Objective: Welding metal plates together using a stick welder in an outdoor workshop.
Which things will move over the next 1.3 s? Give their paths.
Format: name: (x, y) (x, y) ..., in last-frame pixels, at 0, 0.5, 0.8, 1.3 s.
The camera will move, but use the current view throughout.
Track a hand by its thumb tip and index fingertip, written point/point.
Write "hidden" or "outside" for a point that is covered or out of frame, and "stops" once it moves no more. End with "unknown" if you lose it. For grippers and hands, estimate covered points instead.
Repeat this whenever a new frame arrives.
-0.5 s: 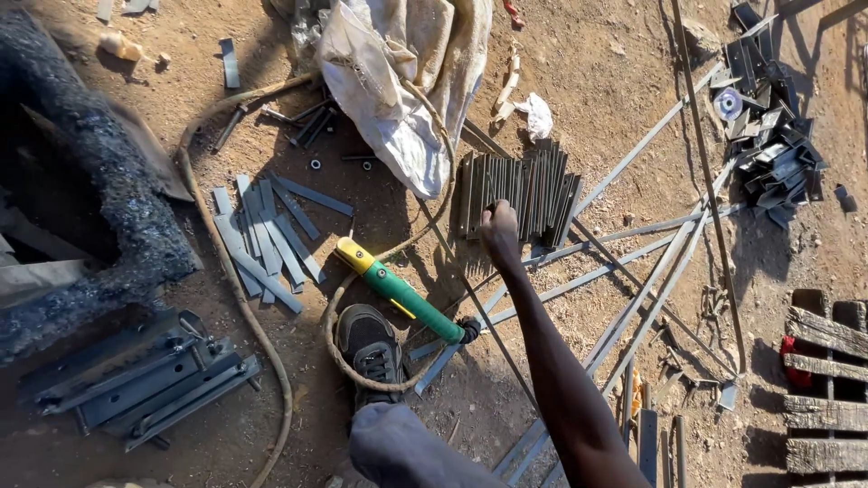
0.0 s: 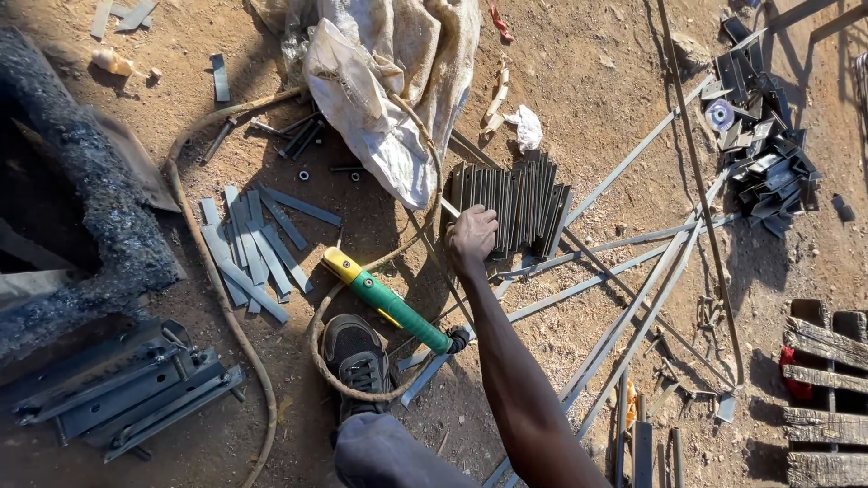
small flat metal strip: (453, 210) (463, 227) (469, 221) (475, 214)
right hand: (469, 222)/(481, 217) (480, 242)/(493, 228) (494, 217)/(499, 210) (484, 221)/(493, 223)

